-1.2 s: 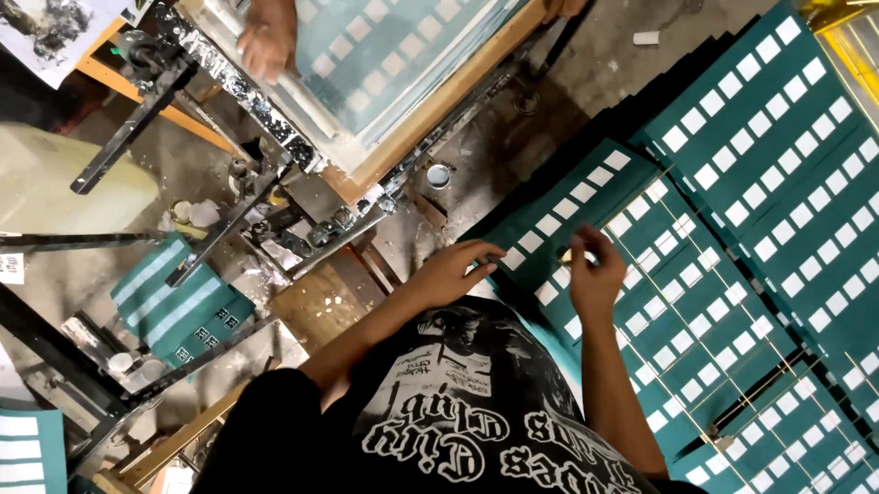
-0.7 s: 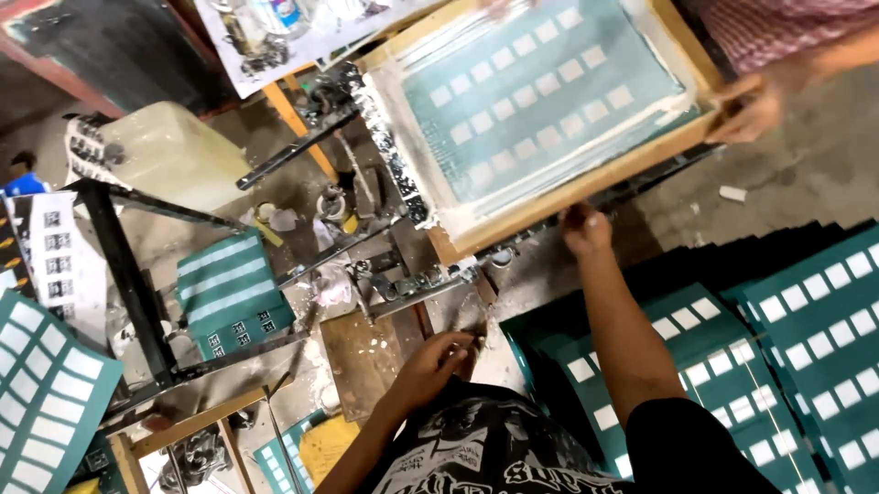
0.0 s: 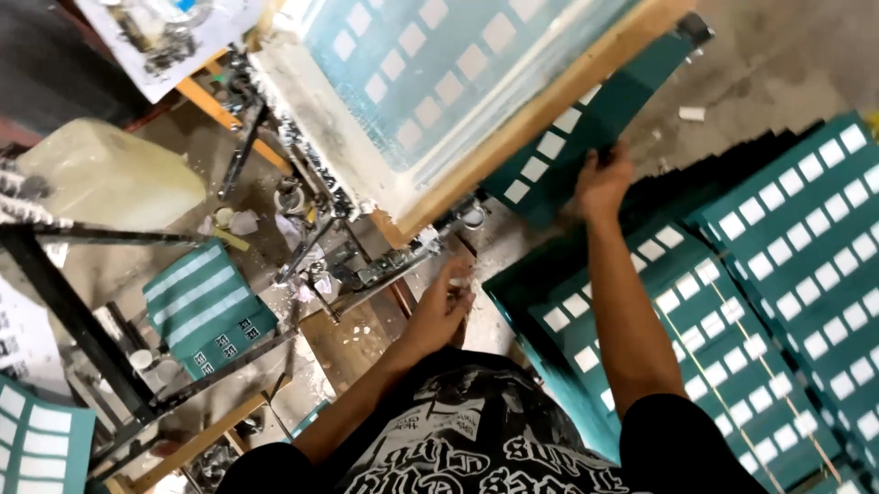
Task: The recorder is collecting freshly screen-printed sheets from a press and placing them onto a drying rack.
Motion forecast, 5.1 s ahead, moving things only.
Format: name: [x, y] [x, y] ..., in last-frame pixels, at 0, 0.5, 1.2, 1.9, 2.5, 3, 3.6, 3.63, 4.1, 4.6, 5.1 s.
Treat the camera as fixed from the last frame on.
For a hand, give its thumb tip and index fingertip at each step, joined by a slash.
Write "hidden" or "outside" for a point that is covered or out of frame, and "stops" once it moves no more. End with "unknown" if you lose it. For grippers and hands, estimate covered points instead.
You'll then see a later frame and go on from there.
green sheet with white squares: [563, 117] [675, 402] outside outside outside outside outside stops
left hand: [474, 299]/[470, 266] [508, 299]/[541, 290] [600, 427]/[630, 405] [613, 401]/[616, 374] [521, 398]/[520, 373] [513, 388]/[512, 362] [464, 394]/[463, 369] [459, 396]/[458, 371] [478, 390]/[481, 360] [447, 377]/[457, 344] [432, 364]/[431, 326]
right hand: [597, 152]/[611, 137] [755, 479]/[763, 467] outside outside outside outside outside outside [602, 343]/[617, 322] [494, 249]/[493, 236] [505, 158]/[495, 152]

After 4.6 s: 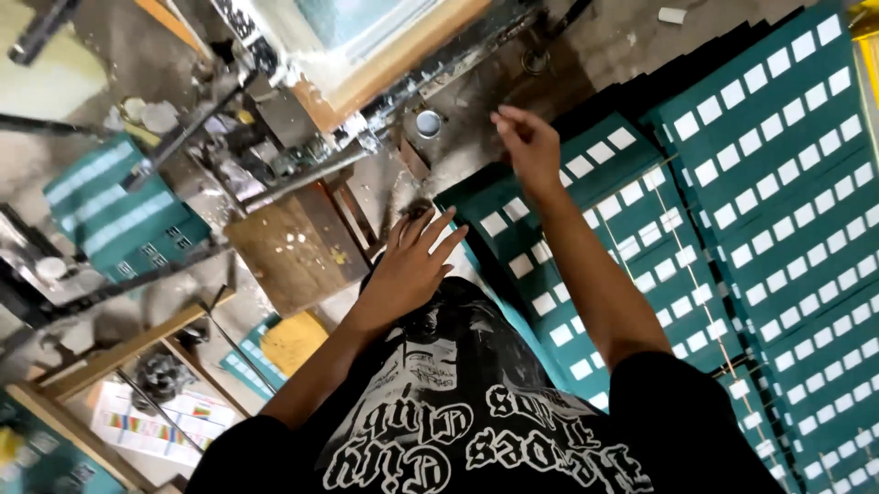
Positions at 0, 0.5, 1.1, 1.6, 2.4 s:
green sheet with white squares: hidden [398, 14] [569, 157] [657, 348] [839, 445]
left hand: [450, 267]/[465, 229] [435, 252]/[434, 208] [417, 197]/[439, 194] [558, 312]/[577, 281] [626, 405]/[637, 384]
right hand: [504, 123]/[502, 108] [512, 17]/[499, 9] [663, 208]/[675, 196] [708, 429]/[716, 422] outside

